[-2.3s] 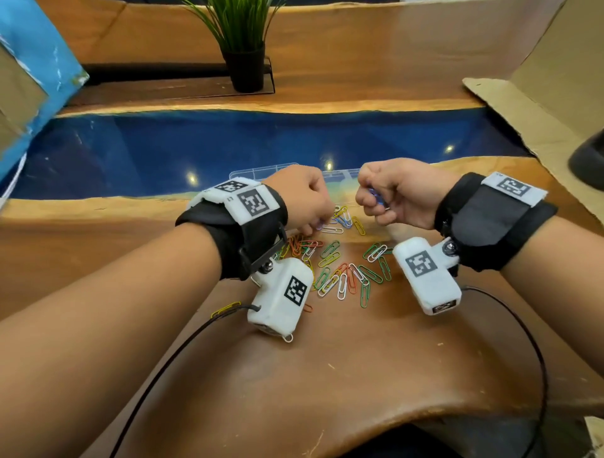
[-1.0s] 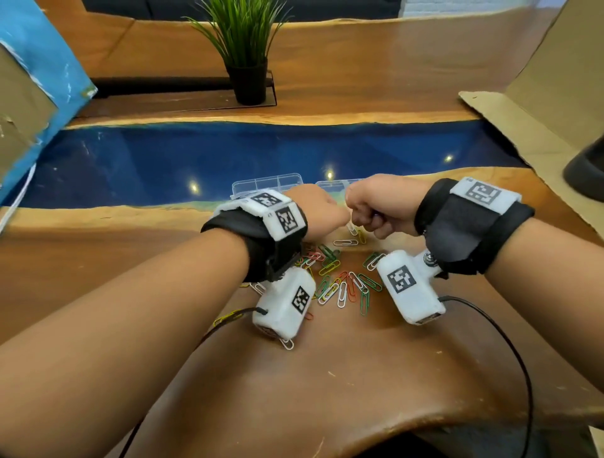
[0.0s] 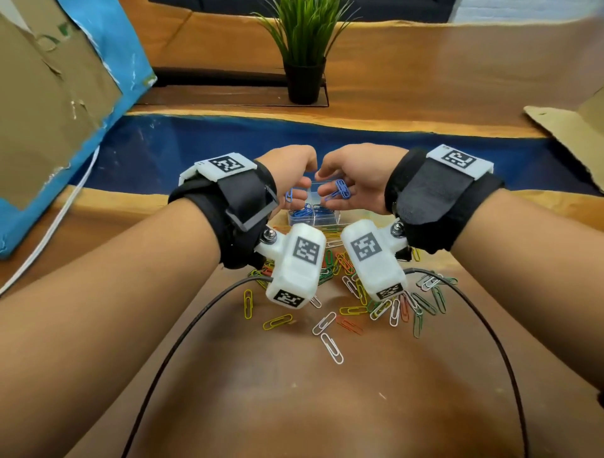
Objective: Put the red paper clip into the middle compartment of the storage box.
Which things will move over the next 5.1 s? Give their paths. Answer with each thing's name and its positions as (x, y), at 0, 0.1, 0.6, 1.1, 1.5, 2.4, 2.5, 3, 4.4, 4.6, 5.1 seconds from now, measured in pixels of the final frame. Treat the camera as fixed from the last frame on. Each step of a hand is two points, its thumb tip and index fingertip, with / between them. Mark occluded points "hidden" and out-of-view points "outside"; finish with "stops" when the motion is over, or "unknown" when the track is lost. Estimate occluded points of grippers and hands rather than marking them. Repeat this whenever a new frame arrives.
bunch of blue paper clips: (342, 189) (341, 191) (328, 211) stops
left hand: (313, 169)/(315, 172) (316, 166)/(318, 169) (308, 173)/(320, 183) (301, 203)/(311, 207) (320, 217)/(313, 227) (301, 265)/(315, 262) (300, 272)/(310, 264) (307, 260)/(321, 256) (303, 273)/(298, 270) (301, 268)/(293, 271) (277, 272)/(274, 264)
right hand: (320, 173)/(316, 178) (318, 172)/(317, 180) (327, 179)/(321, 185) (340, 201)/(319, 213) (355, 214)/(342, 222) (342, 256)/(348, 258) (346, 254)/(346, 255) (362, 231)/(388, 232) (343, 246)/(354, 248) (344, 251)/(353, 252) (338, 239)/(349, 249)

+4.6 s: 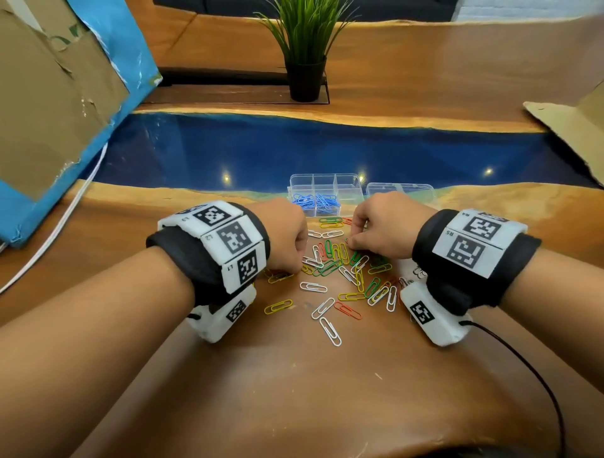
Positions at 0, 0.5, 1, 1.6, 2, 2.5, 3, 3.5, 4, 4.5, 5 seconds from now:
bunch of red paper clips: hidden hidden (292, 250) (268, 217) (296, 202) (329, 184) (347, 205) stops
left hand: (301, 256)/(294, 259) (278, 260)/(275, 253) (294, 246)/(287, 250) (267, 211)/(280, 216) (275, 207)/(293, 204) (350, 161)/(351, 170) (355, 156)/(357, 164) (270, 197)/(272, 205) (274, 219)/(266, 215) (293, 219)/(306, 215) (370, 264)/(366, 263)
right hand: (343, 241)/(352, 242) (337, 229)/(348, 238) (317, 223)/(313, 229) (312, 241)/(328, 239) (326, 221)/(335, 227) (367, 171)/(354, 180) (361, 169)/(358, 179) (353, 219)/(353, 222) (348, 225)/(356, 226) (353, 223)/(363, 220) (414, 245)/(403, 239)

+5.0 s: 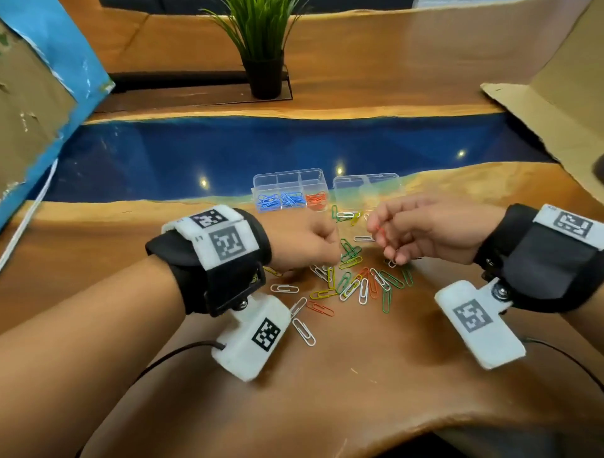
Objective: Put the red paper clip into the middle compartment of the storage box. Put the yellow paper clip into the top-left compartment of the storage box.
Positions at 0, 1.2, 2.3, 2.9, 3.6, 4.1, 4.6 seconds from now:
bunch of red paper clips: (381, 231) (357, 271) (355, 268) (351, 223) (346, 174) (316, 192) (316, 192)
red paper clip: (320, 309) hidden (315, 284) (306, 233) (296, 179) hidden hidden
left hand: (338, 260)/(333, 258) (326, 290)/(322, 288) (317, 287)/(307, 281) (329, 256)/(310, 255) (320, 153)/(319, 165) (325, 155)/(331, 161) (307, 197)/(313, 207)
right hand: (380, 236)/(368, 231) (357, 269)/(360, 268) (359, 260)/(351, 258) (348, 241)/(371, 255) (335, 158)/(322, 176) (326, 160)/(324, 173) (339, 195)/(332, 202)

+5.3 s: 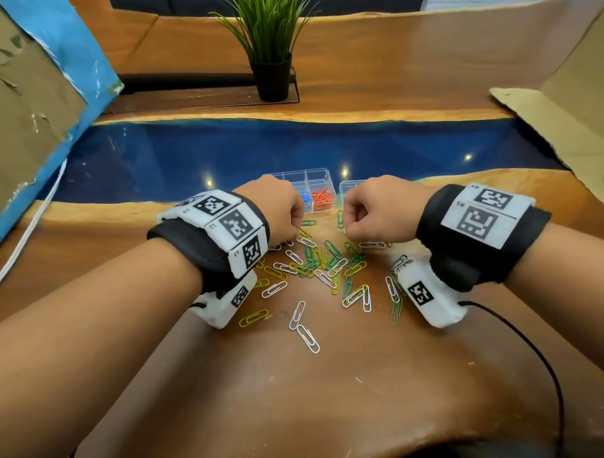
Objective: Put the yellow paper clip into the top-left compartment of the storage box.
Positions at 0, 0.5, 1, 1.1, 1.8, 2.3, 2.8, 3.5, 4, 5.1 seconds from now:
bunch of yellow paper clips: hidden hidden hidden hidden hidden hidden hidden (235, 253) hidden (250, 202)
left hand: (296, 222)/(301, 227) (300, 231)/(297, 237) (293, 244)/(299, 239) (296, 245)/(295, 241) (282, 237)/(302, 228) (287, 253)/(283, 251) (283, 275)/(274, 272) (254, 239)/(257, 250) (260, 279)/(256, 274) (252, 198)/(266, 194)
right hand: (348, 226)/(347, 231) (324, 226)/(326, 233) (315, 257)/(320, 244) (317, 263)/(324, 251) (326, 229)/(318, 229) (316, 237)/(325, 242) (320, 250)/(334, 254) (328, 254)/(335, 251) (311, 240)/(323, 249) (321, 213)/(330, 221)

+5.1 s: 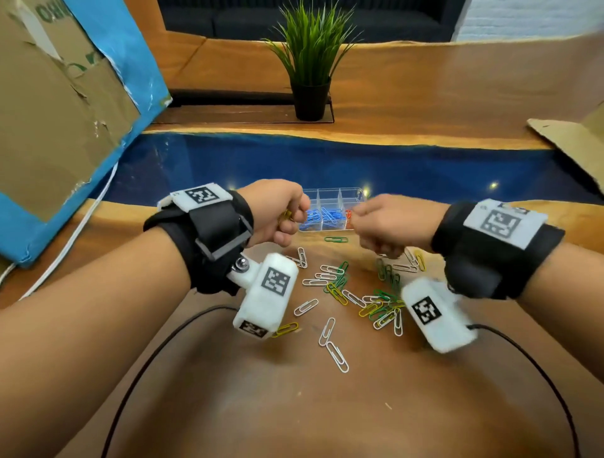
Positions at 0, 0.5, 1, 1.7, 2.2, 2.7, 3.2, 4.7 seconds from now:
bunch of yellow paper clips: (288, 215) (299, 183) (308, 208) stops
bunch of yellow paper clips: hidden (334, 186) (308, 208) hidden hidden hidden hidden hidden
left hand: (290, 212)/(305, 209) (315, 160)/(316, 168) (309, 167)/(314, 172) (288, 265)/(289, 263) (278, 266)/(290, 263) (277, 255)/(306, 227) (266, 257)/(282, 258) (245, 308)/(244, 306)
right hand: (356, 231)/(366, 240) (327, 177)/(315, 181) (319, 174)/(317, 180) (320, 299)/(340, 282) (321, 299)/(332, 290) (321, 297)/(327, 293) (306, 250)/(302, 249) (262, 282)/(249, 278)

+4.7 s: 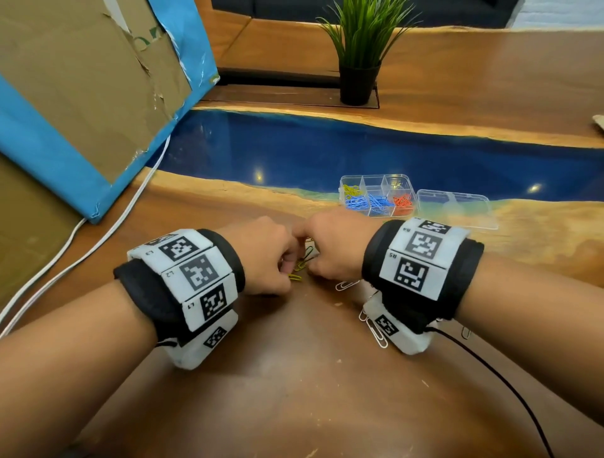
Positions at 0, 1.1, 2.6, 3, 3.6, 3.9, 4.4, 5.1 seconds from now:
bunch of yellow paper clips: (295, 275) (281, 239) (348, 170) (356, 187) stops
bunch of yellow paper clips: hidden (325, 240) hidden (356, 187) stops
yellow paper clip: hidden hidden (444, 291) (444, 291) (444, 291) (444, 291) (439, 293) (500, 237)
left hand: (290, 278)/(289, 276) (304, 264)/(292, 256) (369, 144)/(374, 150) (362, 145)/(368, 157) (343, 158)/(359, 161) (385, 242)/(387, 245) (428, 285)/(417, 281) (424, 276)/(420, 269)
right hand: (307, 256)/(293, 251) (328, 222)/(318, 230) unknown

